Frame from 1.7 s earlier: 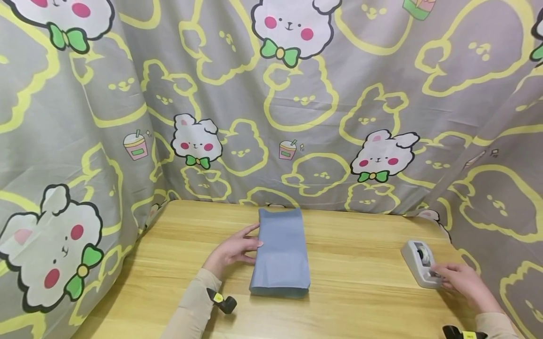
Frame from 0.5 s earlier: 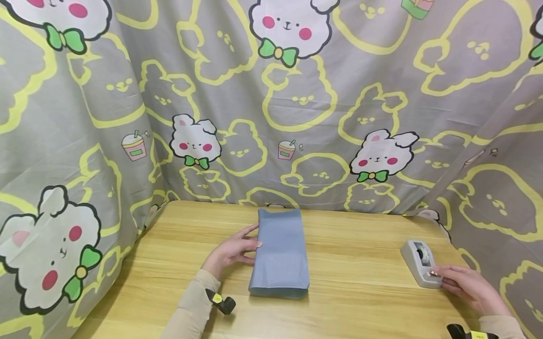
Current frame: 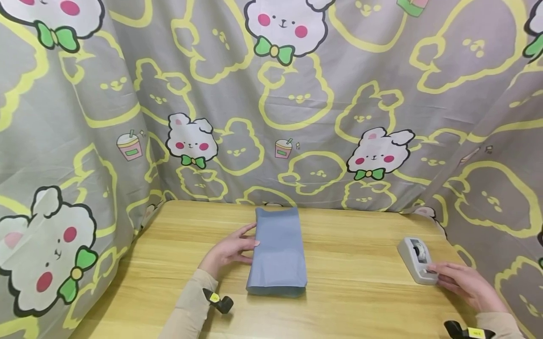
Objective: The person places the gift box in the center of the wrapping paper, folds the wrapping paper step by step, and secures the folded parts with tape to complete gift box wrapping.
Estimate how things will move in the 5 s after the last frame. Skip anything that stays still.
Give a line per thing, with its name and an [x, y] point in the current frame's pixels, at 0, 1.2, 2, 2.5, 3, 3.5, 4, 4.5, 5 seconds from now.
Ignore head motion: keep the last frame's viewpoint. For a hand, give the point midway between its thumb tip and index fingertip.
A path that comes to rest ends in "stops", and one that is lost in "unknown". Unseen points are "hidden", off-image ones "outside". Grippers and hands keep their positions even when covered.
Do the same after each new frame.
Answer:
piece of clear tape: hidden hidden [428, 273] [430, 272] [433, 270] [407, 244] [351, 229] [306, 225] [300, 228]

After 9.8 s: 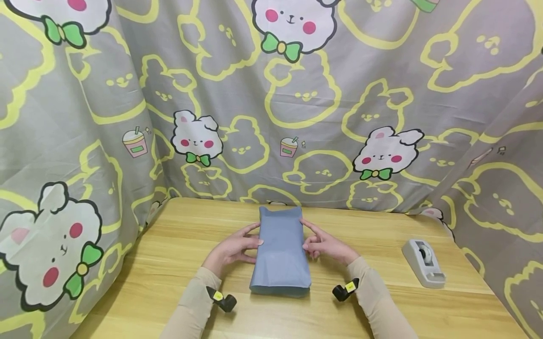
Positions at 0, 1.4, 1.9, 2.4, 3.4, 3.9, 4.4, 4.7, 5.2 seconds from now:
left hand: [262, 234] [262, 235] [262, 235] [265, 234] [274, 246] [278, 247] [274, 248] stops
right hand: [303, 234] [305, 252] [305, 252] [306, 247] [298, 246] [293, 246] stops

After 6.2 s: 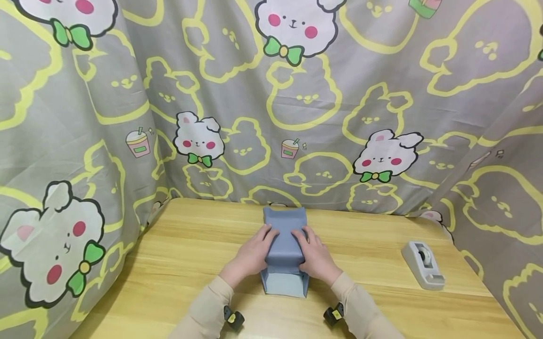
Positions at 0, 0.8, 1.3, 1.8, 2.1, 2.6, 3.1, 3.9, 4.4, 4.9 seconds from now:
left hand: [272, 249] [272, 249] [274, 249] [261, 262] [263, 267] [265, 269] [266, 272] [264, 278] [263, 288] [266, 271]
right hand: [297, 251] [296, 250] [297, 250] [305, 260] [308, 269] [306, 274] [304, 273] [304, 280] [304, 284] [304, 279]

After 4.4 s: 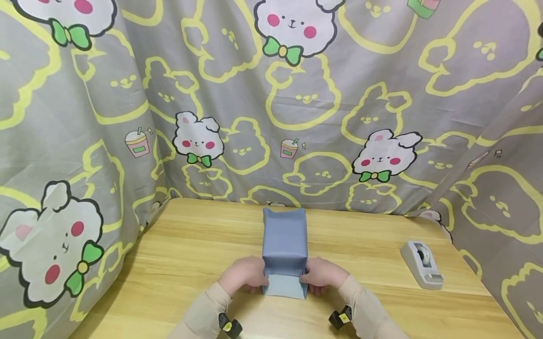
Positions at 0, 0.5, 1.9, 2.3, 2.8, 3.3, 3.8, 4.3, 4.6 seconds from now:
left hand: [262, 287] [265, 271] [264, 284] [267, 268] [275, 250] stops

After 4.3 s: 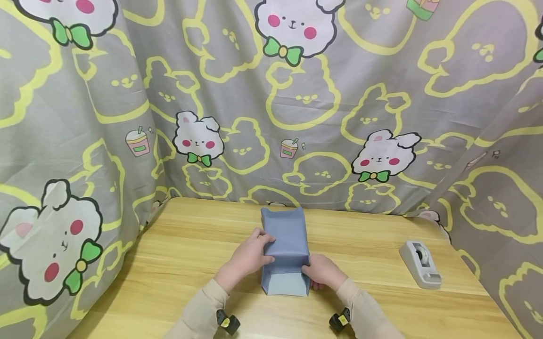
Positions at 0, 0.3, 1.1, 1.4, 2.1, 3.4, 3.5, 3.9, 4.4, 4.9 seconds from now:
left hand: [275, 251] [275, 251] [274, 251] [274, 251] [276, 250] [284, 256] [286, 257] [284, 259] stops
right hand: [307, 277] [306, 279] [308, 297] [325, 291] [308, 254] [294, 250] stops

